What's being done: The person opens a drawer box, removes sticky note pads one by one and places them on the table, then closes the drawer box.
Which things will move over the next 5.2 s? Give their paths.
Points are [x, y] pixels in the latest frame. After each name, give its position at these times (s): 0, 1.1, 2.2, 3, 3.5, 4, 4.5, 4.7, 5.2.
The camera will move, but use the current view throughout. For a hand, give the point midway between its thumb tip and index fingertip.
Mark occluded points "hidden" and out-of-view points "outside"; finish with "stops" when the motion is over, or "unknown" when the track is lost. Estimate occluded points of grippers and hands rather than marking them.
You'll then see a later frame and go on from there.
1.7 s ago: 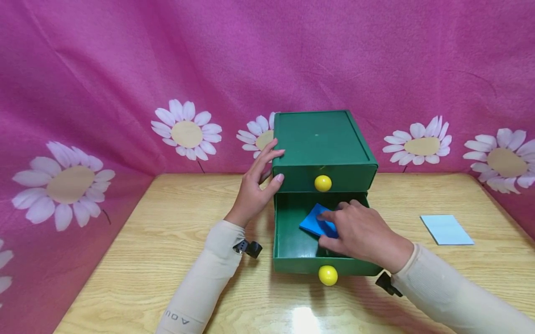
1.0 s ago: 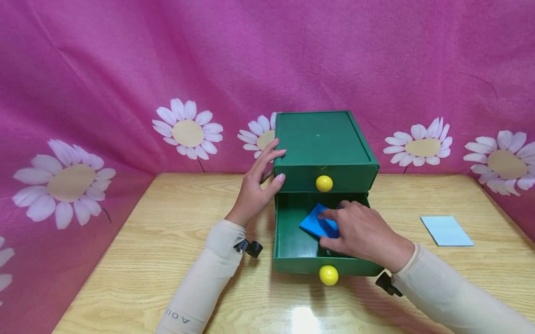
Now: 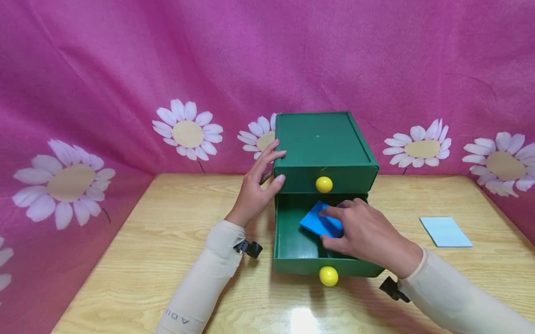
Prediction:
bright blue sticky note pad: [321, 221] [334, 219] [361, 217] [387, 215] [401, 210] [410, 207] [415, 207] stops
right hand: [324, 224] [335, 228] [361, 229] [387, 226] [398, 217] [407, 213] [410, 210] stops

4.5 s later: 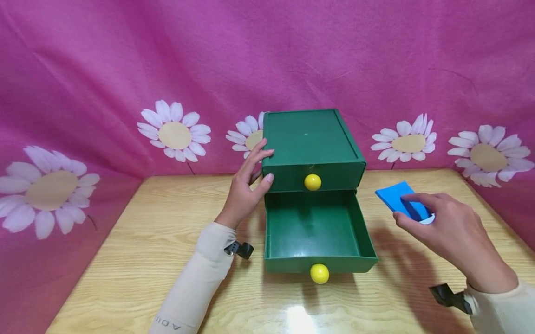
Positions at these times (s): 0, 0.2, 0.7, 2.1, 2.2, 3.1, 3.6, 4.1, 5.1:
bright blue sticky note pad: [402, 201] [402, 202] [405, 202] [399, 214] [399, 215] [395, 221] stops
right hand: [397, 204] [397, 205] [399, 205] [395, 216] [395, 216] [395, 224] [393, 226] [392, 228] [390, 229]

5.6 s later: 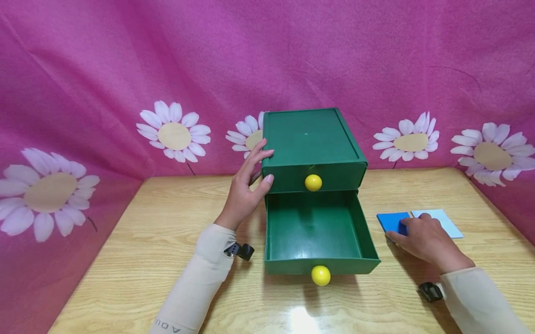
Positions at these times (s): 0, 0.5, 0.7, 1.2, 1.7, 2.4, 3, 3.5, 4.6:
right hand: [394, 227] [394, 227] [395, 227] [393, 225] [386, 221] [377, 216] [373, 222] [365, 234] [339, 273]

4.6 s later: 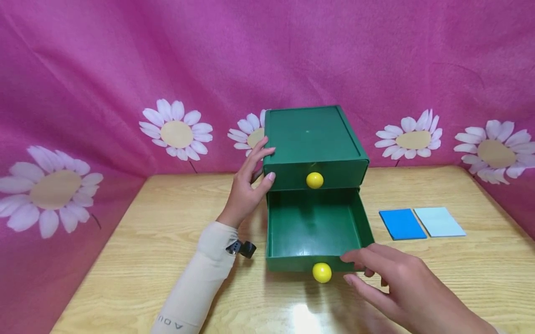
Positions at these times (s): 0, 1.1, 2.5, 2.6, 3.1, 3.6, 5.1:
green drawer with yellow knob: [318, 239] [318, 240] [319, 235] [318, 233] [317, 226] [316, 219] [314, 209]
right hand: [340, 270] [319, 280] [317, 267] [316, 264] [314, 251] [314, 242] [311, 218]

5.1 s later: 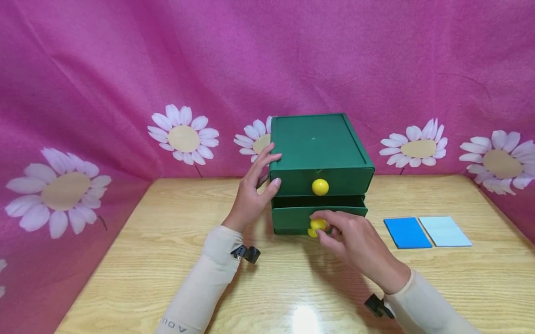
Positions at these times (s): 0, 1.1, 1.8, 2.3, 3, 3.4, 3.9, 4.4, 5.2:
right hand: [316, 225] [315, 217] [314, 214] [314, 214] [314, 214] [313, 215] [322, 221] [322, 224] [316, 228]

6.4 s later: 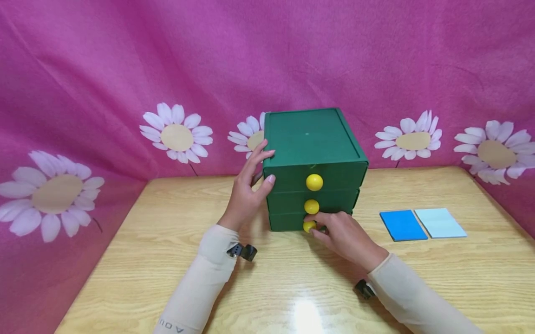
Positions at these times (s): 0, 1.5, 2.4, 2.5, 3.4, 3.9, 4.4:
right hand: [309, 227] [308, 232] [309, 236] [309, 236] [309, 239] stops

